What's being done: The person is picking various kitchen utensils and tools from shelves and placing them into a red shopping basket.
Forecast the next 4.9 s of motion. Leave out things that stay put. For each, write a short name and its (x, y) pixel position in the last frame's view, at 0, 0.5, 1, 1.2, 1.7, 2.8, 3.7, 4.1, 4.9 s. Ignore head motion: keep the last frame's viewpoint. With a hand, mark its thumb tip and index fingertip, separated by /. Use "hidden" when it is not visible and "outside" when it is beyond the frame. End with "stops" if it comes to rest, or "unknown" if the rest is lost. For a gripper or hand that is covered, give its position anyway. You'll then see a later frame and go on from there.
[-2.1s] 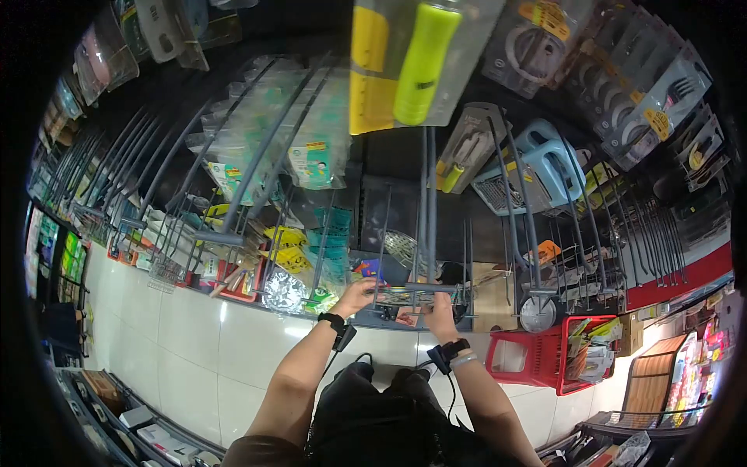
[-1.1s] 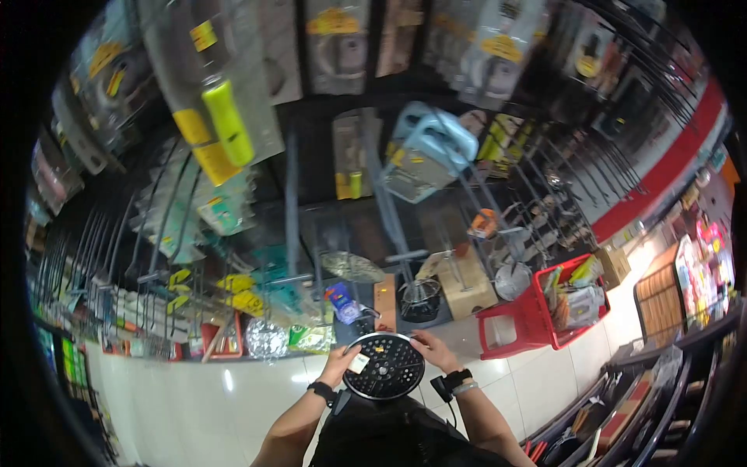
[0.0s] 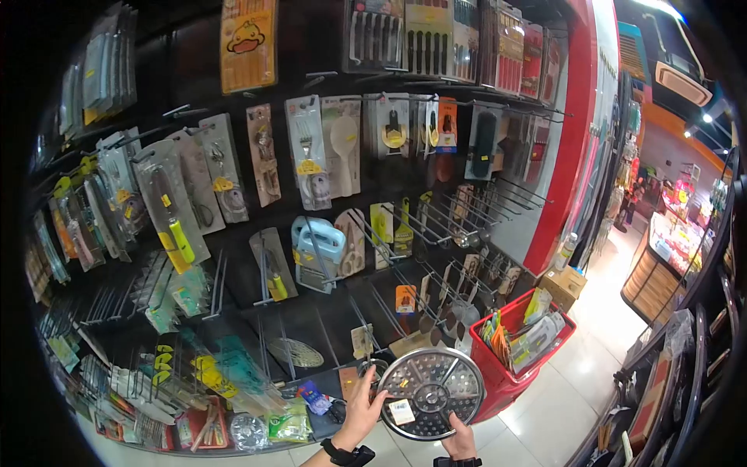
round perforated steel steamer plate: (430, 393) (428, 410) (419, 412) (417, 419) (405, 420) (308, 399) (297, 367) (295, 350) (295, 350)
round perforated steel steamer plate: hidden hidden (435, 395) (437, 403) (427, 397) (421, 402) (391, 406) (358, 415) (327, 427)
left hand: (386, 395)/(377, 372) (390, 406)/(380, 386) (375, 406)/(365, 402) (375, 409)/(371, 406) (364, 399)/(366, 401) (283, 396)/(282, 396) (280, 379)/(281, 380) (294, 395)/(293, 394) (303, 419)/(296, 420)
right hand: (453, 416)/(448, 403) (451, 425)/(451, 414) (452, 424)/(447, 416) (452, 429)/(448, 421) (446, 423)/(439, 416) (449, 416)/(444, 410) (423, 416)/(415, 411) (394, 421)/(387, 420) (383, 420)/(370, 420)

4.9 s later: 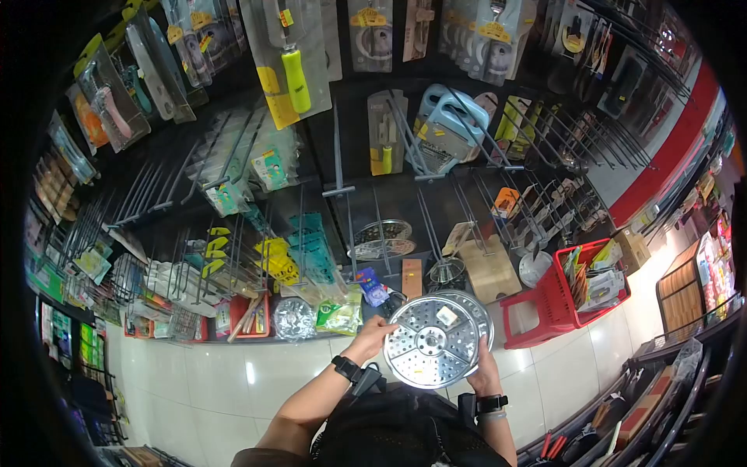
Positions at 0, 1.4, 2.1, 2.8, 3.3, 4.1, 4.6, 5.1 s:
round perforated steel steamer plate: (432, 341) (383, 290) (380, 285) (378, 255) (382, 250) stops
round perforated steel steamer plate: (451, 330) (483, 344) (470, 336) (468, 340) (456, 330) (441, 335) (394, 320) (379, 293)
left hand: (394, 324)/(384, 325) (356, 292)/(357, 288) (356, 290)/(355, 287) (362, 273)/(362, 270) (400, 311)/(398, 303) (403, 324)/(398, 320) (363, 311)/(368, 308) (355, 298)/(358, 294)
right hand: (486, 337)/(467, 333) (520, 357)/(508, 352) (510, 349)/(497, 345) (508, 354)/(498, 348) (490, 343)/(478, 340) (487, 336)/(468, 334) (521, 347)/(507, 344) (510, 356)/(498, 354)

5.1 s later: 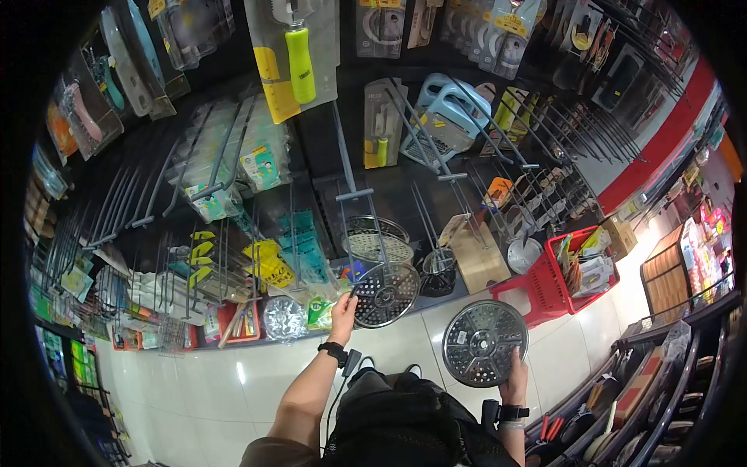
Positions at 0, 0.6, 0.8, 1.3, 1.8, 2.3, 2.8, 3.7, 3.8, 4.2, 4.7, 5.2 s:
round perforated steel steamer plate: (384, 294) (381, 290) (382, 287) (375, 271) (381, 254) (381, 254) (381, 254) (381, 254) (381, 254) (381, 254) hidden hidden
round perforated steel steamer plate: (484, 343) (476, 344) (481, 345) (476, 343) (466, 340) (444, 342) (413, 329) (383, 294) (383, 293) (379, 292) (377, 284) (378, 259)
round perforated steel steamer plate: hidden hidden hidden hidden hidden (454, 323) (463, 336) (479, 348) (479, 347) (482, 348) (483, 344) (477, 346)
left hand: (355, 298)/(357, 294) (357, 294)/(355, 290) (356, 294)/(354, 290) (353, 284)/(352, 279) (382, 301)/(380, 300) (402, 328)/(400, 324) (367, 314)/(367, 311) (351, 291)/(349, 288) (352, 290)/(349, 288) (350, 292)/(349, 292) (351, 290)/(347, 285) (347, 291)/(344, 288)
right hand: (518, 348)/(505, 346) (513, 350)/(501, 346) (516, 352)/(504, 348) (514, 349)/(503, 345) (501, 344)/(491, 341) (476, 338)/(472, 337) (503, 341)/(491, 341) (516, 352)/(503, 352) (516, 352)/(503, 352) (517, 353)/(503, 352) (515, 348)/(502, 347) (508, 341)/(495, 343)

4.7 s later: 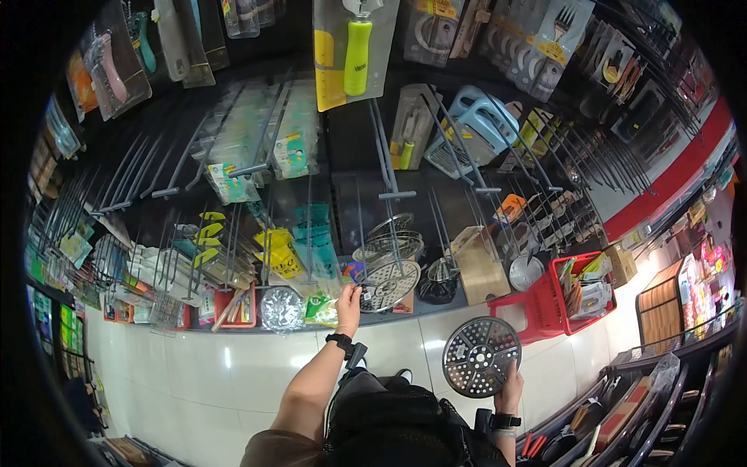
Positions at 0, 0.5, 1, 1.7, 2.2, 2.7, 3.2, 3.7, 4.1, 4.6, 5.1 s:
round perforated steel steamer plate: (389, 286) (392, 262) (404, 267) (404, 267) (404, 267) hidden hidden hidden hidden hidden hidden
round perforated steel steamer plate: (481, 356) (477, 356) (430, 355) (393, 313) (398, 297) (396, 283) (397, 272) (398, 265) stops
left hand: (360, 289)/(356, 284) (355, 290)/(353, 286) (417, 322)/(421, 322) (376, 294)/(375, 296) (376, 283)/(376, 290) (377, 280)/(375, 279) (381, 270)/(376, 270) (370, 282)/(358, 268) (358, 357)/(355, 359) (392, 357)/(387, 360) (524, 344)/(523, 347)
right hand: (515, 362)/(502, 360) (510, 355)/(496, 355) (468, 346)/(457, 353) (497, 362)/(483, 359) stops

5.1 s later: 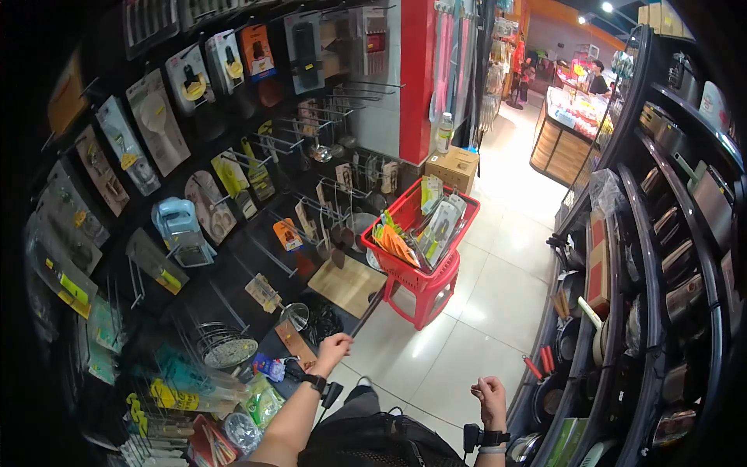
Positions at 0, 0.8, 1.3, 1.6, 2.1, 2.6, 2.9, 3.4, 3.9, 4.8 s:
wooden spatula with orange card: (394, 245) (396, 246) (395, 242) (416, 228) (432, 216) (406, 178) (365, 223) (336, 262) (325, 251) (308, 235)
wooden spatula with orange card: hidden hidden hidden (418, 222) (437, 205) (439, 195) (449, 187) (473, 187) (471, 192) (465, 182)
wooden spatula with orange card: hidden hidden hidden (420, 226) (439, 209) (443, 196) (452, 188) (476, 187) (474, 191) (469, 184)
left hand: (353, 341)/(357, 343) (405, 253)/(401, 261) (399, 244)/(398, 252) (416, 224)/(413, 232) (431, 200)/(425, 204) (378, 176)/(378, 174) (337, 218)/(339, 220) (323, 259)/(324, 262) (312, 254)/(311, 252) (297, 251)/(294, 245)
right hand: (482, 379)/(481, 383) (480, 290)/(477, 292) (455, 256)/(453, 260) (448, 243)/(448, 239) (440, 209)/(436, 209) (448, 190)/(446, 187) (461, 180)/(459, 178) (491, 178)/(489, 176) (487, 183)/(486, 181) (469, 181)/(470, 176)

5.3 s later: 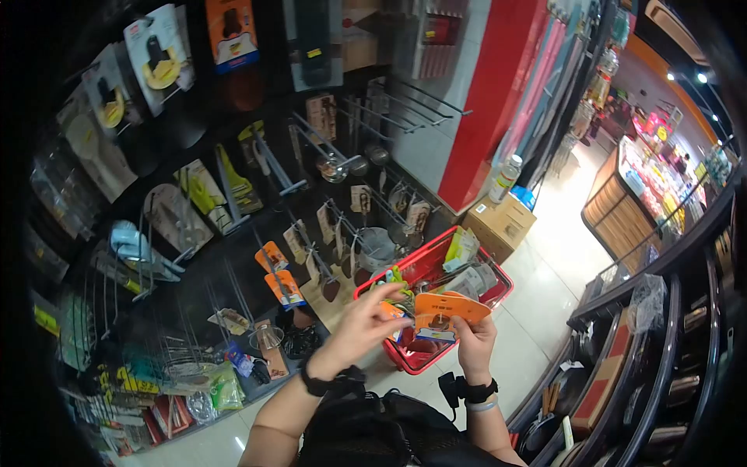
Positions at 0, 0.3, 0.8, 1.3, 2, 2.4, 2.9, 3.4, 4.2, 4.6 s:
wooden spatula with orange card: (440, 319) (408, 330) (308, 345) (299, 311) (287, 287) (286, 286) (286, 286) (286, 286) hidden hidden
wooden spatula with orange card: (458, 315) (459, 311) (495, 312) (483, 322) (472, 327) (411, 330) (319, 349) (304, 311) (293, 286) (289, 271)
left hand: (414, 318)/(412, 288) (388, 322)/(393, 319) (294, 334)/(296, 338) (288, 304)/(289, 306) (280, 288)/(279, 287) (297, 328)/(297, 324) (306, 343)/(306, 342) (289, 307)/(288, 306) (280, 283)/(278, 276) (275, 269)/(274, 266)
right hand: (454, 318)/(458, 307) (479, 311)/(471, 300) (535, 310)/(527, 294) (522, 318)/(514, 303) (513, 320)/(502, 306) (428, 316)/(418, 313) (344, 343)/(341, 331) (413, 349)/(406, 348) (426, 345)/(418, 345) (432, 345)/(426, 345)

